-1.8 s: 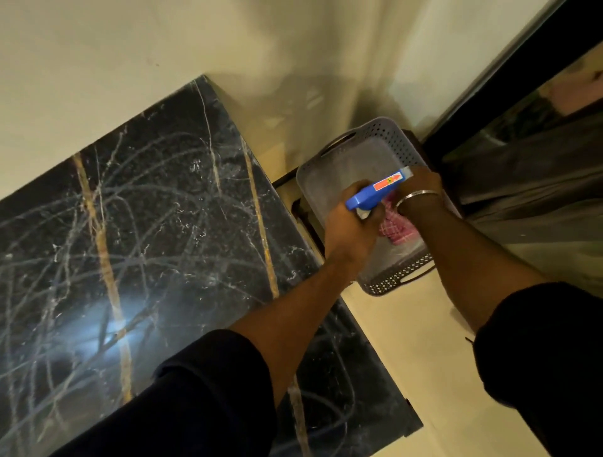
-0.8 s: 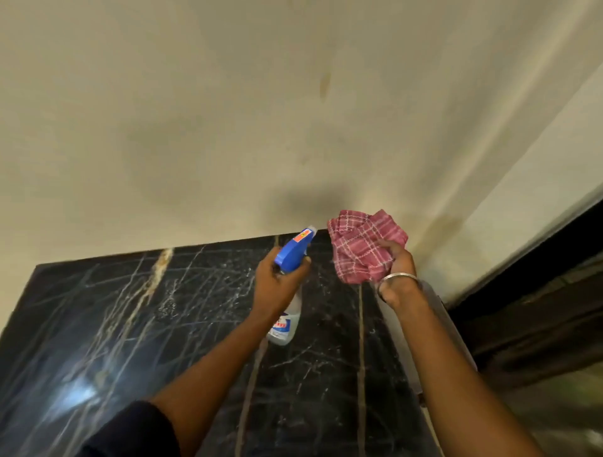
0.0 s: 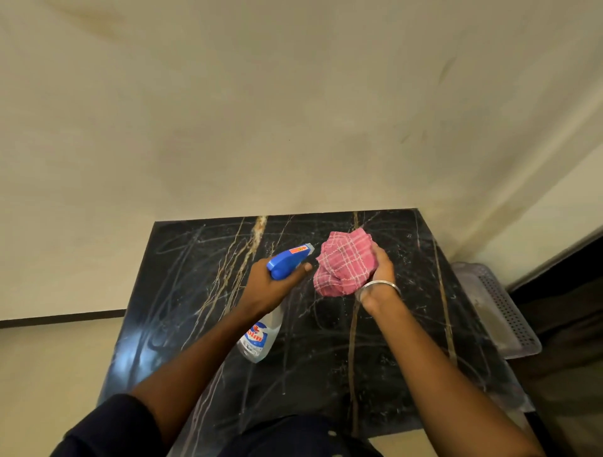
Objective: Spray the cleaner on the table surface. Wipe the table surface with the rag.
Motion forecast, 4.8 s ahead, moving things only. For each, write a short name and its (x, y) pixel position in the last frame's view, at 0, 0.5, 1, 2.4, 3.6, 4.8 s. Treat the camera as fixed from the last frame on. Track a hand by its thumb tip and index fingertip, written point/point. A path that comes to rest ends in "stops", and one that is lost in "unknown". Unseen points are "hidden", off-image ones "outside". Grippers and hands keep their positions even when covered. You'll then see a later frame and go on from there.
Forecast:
clear spray bottle with blue nozzle: (271, 305) (266, 311) (259, 331) (171, 255) (146, 229) (116, 287)
pink checked rag: (345, 262) (352, 261) (343, 267) (227, 242) (203, 224) (238, 237)
left hand: (305, 266)/(296, 273) (298, 266)/(290, 272) (296, 281)/(288, 288) (179, 227)/(181, 238) (156, 205)/(163, 217) (142, 233)/(141, 251)
right hand: (367, 242)/(355, 247) (376, 242)/(360, 246) (366, 249)/(351, 252) (241, 235)/(238, 231) (193, 240)/(195, 225) (232, 254)/(231, 232)

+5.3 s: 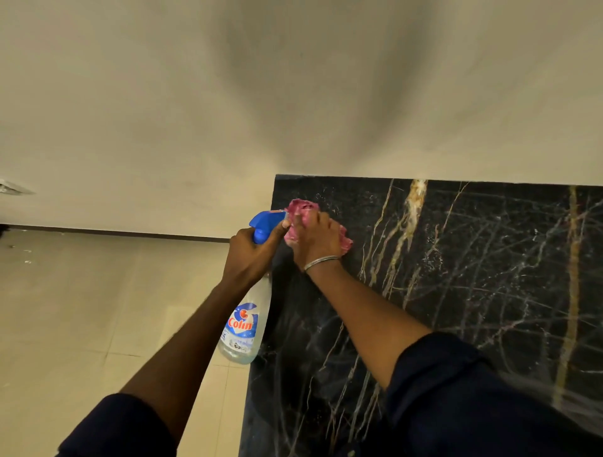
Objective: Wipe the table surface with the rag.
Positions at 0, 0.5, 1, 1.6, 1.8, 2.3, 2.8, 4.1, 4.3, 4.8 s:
clear spray bottle with blue nozzle: (253, 292) (248, 304) (250, 316) (253, 316) (260, 321) (240, 325) (254, 334) (270, 371) (289, 376) (289, 379)
pink checked rag: (313, 226) (347, 240) (336, 243) (348, 261) (388, 268) (290, 268) (373, 282) (405, 297) (409, 299) (375, 311)
left hand: (280, 223)/(272, 244) (279, 230)/(271, 248) (280, 243)/(274, 259) (285, 242)/(279, 261) (294, 248)/(286, 263) (268, 252)/(260, 271) (288, 257)/(280, 272) (306, 293)/(297, 305) (323, 296)/(313, 305) (327, 304)/(316, 310)
right hand: (292, 244)/(299, 212) (336, 260)/(336, 231) (319, 261)/(327, 228) (338, 274)/(347, 248) (378, 282)/(390, 261) (268, 279)/(277, 248) (365, 299)/(375, 271) (393, 320)/(405, 291) (397, 319)/(408, 289) (358, 326)/(372, 298)

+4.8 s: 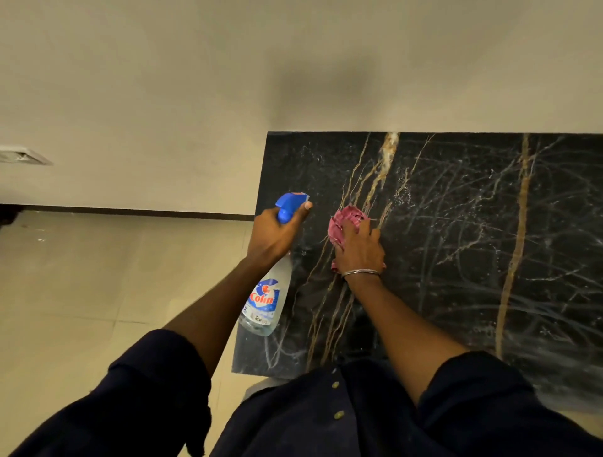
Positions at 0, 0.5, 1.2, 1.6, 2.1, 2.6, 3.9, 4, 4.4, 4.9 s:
clear spray bottle with blue nozzle: (274, 269) (244, 271) (229, 282) (221, 292) (219, 293) (209, 305) (213, 328) (213, 329) (198, 332) (202, 329)
pink checked rag: (351, 234) (286, 246) (300, 254) (282, 264) (320, 271) (268, 280) (315, 330) (308, 330) (243, 341) (266, 251)
left hand: (304, 204)/(297, 218) (276, 210)/(270, 221) (257, 220)/(254, 235) (253, 231)/(248, 245) (252, 232)/(246, 246) (241, 244)/(234, 257) (248, 267)/(241, 277) (248, 267)/(242, 278) (232, 267)/(228, 280) (235, 263)/(230, 278)
right hand: (336, 246)/(349, 223) (269, 259)/(276, 232) (288, 264)/(303, 245) (269, 277)/(282, 256) (304, 278)/(322, 260) (256, 303)/(268, 276) (299, 354)/(313, 329) (287, 354)/(304, 328) (234, 375)/(238, 338) (263, 277)/(256, 249)

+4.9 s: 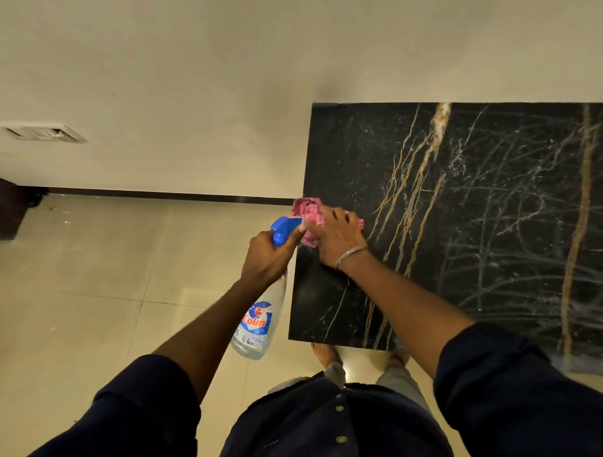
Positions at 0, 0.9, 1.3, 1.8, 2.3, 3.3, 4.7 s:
clear spray bottle with blue nozzle: (267, 292) (320, 294) (323, 293) (331, 285) (325, 279) (331, 268) (362, 260)
pink checked rag: (318, 221) (375, 307) (400, 299) (378, 297) (485, 278) (472, 246) (474, 237)
left hand: (300, 227)/(290, 244) (370, 237)/(356, 250) (374, 235)/(360, 246) (385, 230)/(370, 244) (378, 223)/(365, 235) (380, 211)/(367, 224) (425, 217)/(412, 212)
right hand: (316, 247)/(308, 219) (373, 338)/(364, 315) (408, 327)/(396, 304) (365, 314)/(377, 294) (465, 285)/(482, 271) (458, 252)/(474, 240) (506, 234)/(468, 221)

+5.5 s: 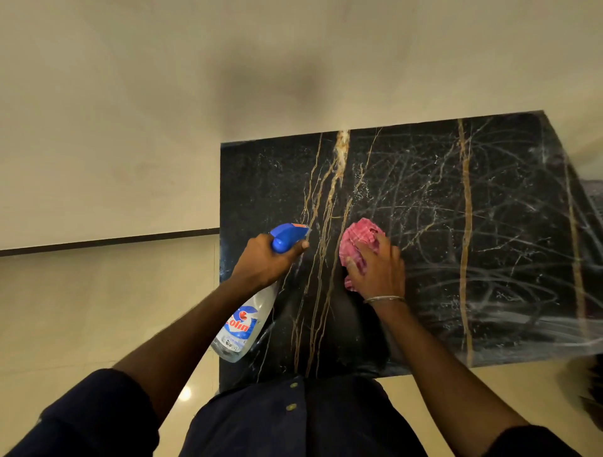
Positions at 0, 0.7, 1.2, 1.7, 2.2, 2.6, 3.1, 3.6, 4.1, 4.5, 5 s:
clear spray bottle with blue nozzle: (257, 297) (249, 281) (257, 267) (259, 251) (270, 238) (269, 228) (267, 220) (270, 232) (273, 265) (273, 282) (284, 296)
pink checked rag: (361, 249) (336, 228) (352, 207) (367, 198) (343, 183) (326, 175) (373, 149) (356, 172) (373, 202) (350, 233) (408, 245)
left hand: (301, 241)/(291, 240) (286, 225)/(276, 230) (289, 212)/(279, 216) (292, 197)/(285, 201) (299, 187)/(293, 194) (300, 177)/(293, 184) (295, 167)/(288, 172) (301, 178)/(292, 184) (306, 204)/(296, 214) (308, 219)/(297, 226) (320, 234)/(308, 238)
right hand: (355, 257)/(364, 240) (318, 238)/(323, 214) (331, 209)/(347, 190) (349, 206)/(359, 184) (323, 189)/(334, 169) (311, 186)/(314, 166) (351, 149)/(367, 134) (340, 182)/(345, 160) (354, 205)/(365, 185) (333, 243)/(334, 220) (388, 248)/(400, 226)

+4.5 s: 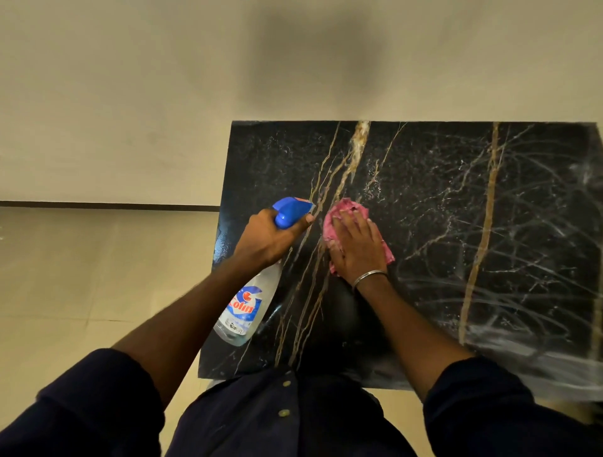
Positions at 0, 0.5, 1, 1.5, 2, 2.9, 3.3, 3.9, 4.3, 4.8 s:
clear spray bottle with blue nozzle: (260, 276) (270, 292) (270, 307) (261, 343) (237, 384) (283, 394) (325, 386) (343, 379) (359, 362) (355, 358)
pink checked rag: (352, 234) (413, 254) (356, 289) (381, 325) (296, 344) (348, 357) (458, 356) (401, 342) (491, 329) (412, 315)
left hand: (306, 215)/(295, 220) (316, 233)/(305, 235) (315, 252)/(302, 256) (304, 287)/(293, 284) (275, 326)/(263, 315) (339, 345)/(322, 331) (382, 335)/(367, 325) (397, 326)/(379, 316) (409, 307)/(389, 295) (400, 306)/(387, 301)
right hand: (333, 242)/(338, 217) (390, 254)/(407, 233) (337, 298)/(346, 267) (358, 323)/(378, 297) (266, 371)/(280, 326) (319, 374)/(326, 332) (435, 362)/(450, 332) (379, 355)/(390, 318) (469, 323)/(485, 301) (386, 324)/(390, 294)

